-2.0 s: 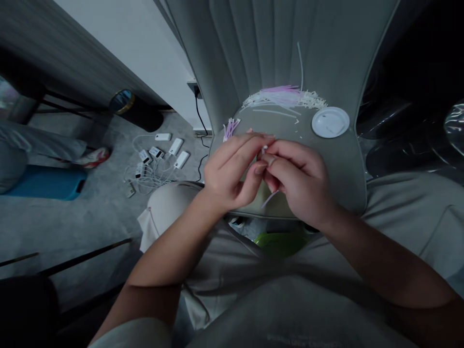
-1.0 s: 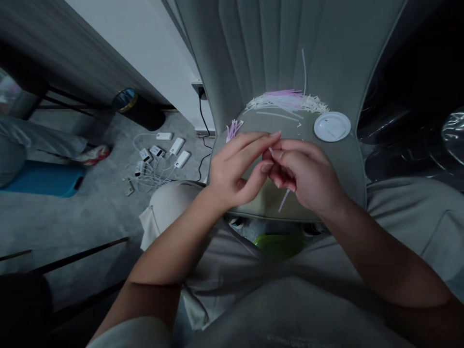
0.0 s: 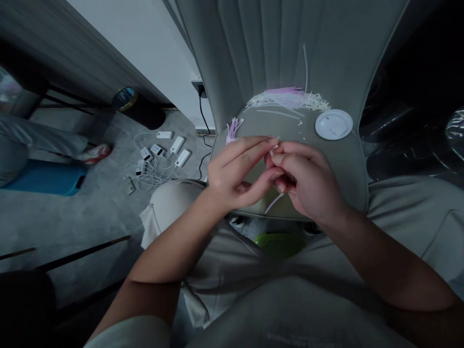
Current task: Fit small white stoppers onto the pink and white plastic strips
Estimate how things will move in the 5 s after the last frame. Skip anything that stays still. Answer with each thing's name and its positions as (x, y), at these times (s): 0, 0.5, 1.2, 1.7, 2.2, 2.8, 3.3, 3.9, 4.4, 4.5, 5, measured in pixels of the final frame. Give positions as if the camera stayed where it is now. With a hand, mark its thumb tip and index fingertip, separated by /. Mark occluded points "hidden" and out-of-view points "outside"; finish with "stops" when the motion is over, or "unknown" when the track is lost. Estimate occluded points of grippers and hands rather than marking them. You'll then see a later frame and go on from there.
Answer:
pink and white knotted plastic strips: (278, 197) (288, 192) (290, 194) (290, 195) (292, 187) (287, 184) (283, 169) (279, 169) (286, 142) (299, 144) (327, 162)
small white stopper: (275, 147) (275, 138) hidden hidden hidden (259, 141) (252, 134) (252, 130) hidden hidden hidden
left hand: (278, 178)/(284, 146) (273, 170)/(281, 132) (277, 172)/(283, 140) (282, 181)/(286, 143) (278, 172)/(282, 135) (267, 152)/(274, 136) (254, 139)/(256, 138) (248, 129)/(249, 133) (250, 125)/(259, 128) (263, 134)/(268, 135) (298, 180)/(299, 184)
right hand: (270, 156)/(280, 177) (271, 149)/(269, 162) (271, 149)/(272, 167) (274, 151)/(279, 168) (272, 150)/(264, 164) (270, 145)/(273, 168) (270, 162)/(262, 164) (272, 161)/(270, 158) (276, 150)/(281, 153) (289, 142)/(294, 145) (316, 166)/(321, 160)

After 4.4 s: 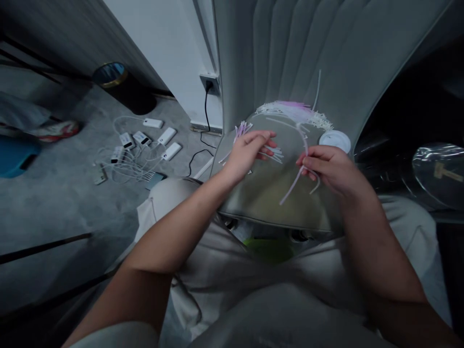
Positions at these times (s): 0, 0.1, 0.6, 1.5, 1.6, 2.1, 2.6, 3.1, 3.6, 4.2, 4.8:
pink and white knotted plastic strips: (305, 155) (316, 158) (338, 178) (345, 178) (345, 178) (366, 169) (419, 157) (425, 159) (423, 160) (426, 159) (427, 159)
left hand: (271, 133)/(276, 137) (280, 143)/(282, 145) (312, 190)/(307, 194) (314, 196)/(314, 188) (316, 195)/(315, 192) (309, 170)/(299, 171) (298, 131)/(295, 132) (302, 136)/(296, 135) (298, 131)/(298, 126) (324, 133)/(317, 131) (330, 133)/(326, 132)
right hand: (296, 161)/(297, 164) (308, 155)/(309, 158) (329, 180)/(331, 174) (321, 184)/(320, 183) (321, 184)/(319, 184) (346, 171)/(340, 172) (393, 153)/(389, 156) (399, 152)/(398, 158) stops

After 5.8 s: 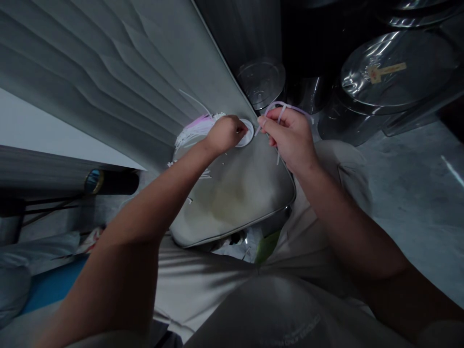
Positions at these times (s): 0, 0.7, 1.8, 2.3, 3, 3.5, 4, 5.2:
pink and white knotted plastic strips: (284, 105) (283, 106) (218, 176) outside hidden hidden hidden (75, 325)
small white stopper: hidden hidden (179, 214) (100, 277) hidden hidden outside (20, 316)
left hand: (242, 132)/(245, 136) (243, 134)/(246, 136) (176, 217)/(173, 216) (94, 284)/(102, 272) unknown
right hand: (257, 115)/(260, 123) (257, 119)/(260, 124) (204, 192)/(216, 186) (43, 292)/(35, 289) unknown

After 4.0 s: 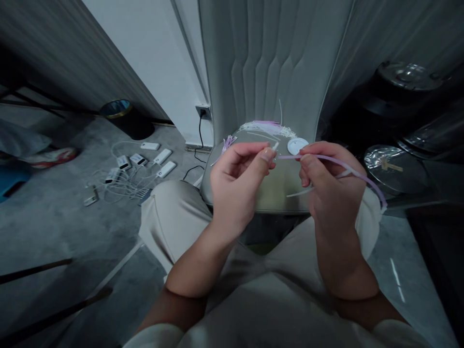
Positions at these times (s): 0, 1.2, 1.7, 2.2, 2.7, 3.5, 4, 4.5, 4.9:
pink and white knotted plastic strips: (341, 163) (317, 165) (334, 154) (339, 151) (334, 154) (332, 154) (334, 152) (333, 155) (335, 158)
small white stopper: (276, 146) (289, 150) (280, 145) (273, 144) (288, 150) (286, 147) (285, 149) stops
left hand: (272, 149)/(267, 148) (285, 152)/(281, 151) (279, 146)/(274, 148) (278, 146)/(273, 142) (286, 149)/(285, 148) (285, 147)/(284, 148) (283, 148)/(282, 146) stops
right hand: (301, 154)/(304, 155) (288, 148)/(282, 157) (311, 132)/(300, 150) (311, 136)/(305, 141) (292, 147)/(291, 144) (294, 145)/(289, 145) (296, 145)/(291, 148) (294, 149)/(291, 148) (294, 151)/(291, 151)

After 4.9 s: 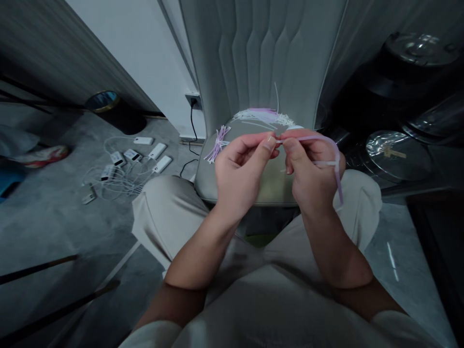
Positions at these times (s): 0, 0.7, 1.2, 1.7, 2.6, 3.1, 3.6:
pink and white knotted plastic strips: (334, 146) (332, 152) (341, 154) (340, 158) (339, 160) (340, 162) hidden
left hand: (273, 138)/(273, 137) (272, 139)/(273, 139) (276, 143)/(277, 142) (275, 143)/(276, 143) (274, 145)/(274, 143) (276, 147)/(277, 145) (275, 147)/(279, 146)
right hand: (287, 139)/(283, 139) (283, 141)/(279, 145) (292, 143)/(287, 145) (289, 145)/(285, 143) (288, 148)/(283, 150) (289, 150)/(283, 150) unknown

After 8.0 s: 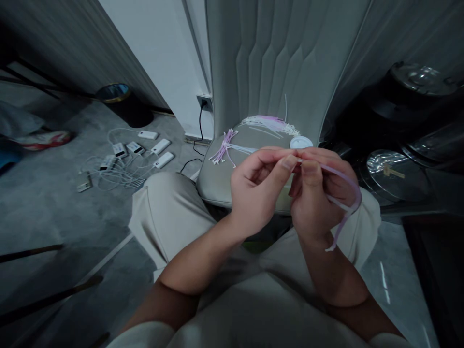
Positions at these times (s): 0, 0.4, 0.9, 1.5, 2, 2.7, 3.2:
pink and white knotted plastic strips: (352, 182) (350, 183) (348, 182) (346, 175) (350, 171) (351, 164) (351, 162)
left hand: (292, 160)/(294, 157) (293, 159)/(296, 160) (293, 155)/(294, 156) (298, 152)/(297, 151) (296, 162)/(301, 155) (297, 160)/(307, 152) (295, 159)/(305, 153)
right hand: (306, 161)/(304, 160) (301, 165)/(301, 160) (303, 160)/(299, 160) (306, 157)/(302, 156) (305, 155)/(300, 156) (309, 148)/(302, 152) (310, 142)/(298, 151)

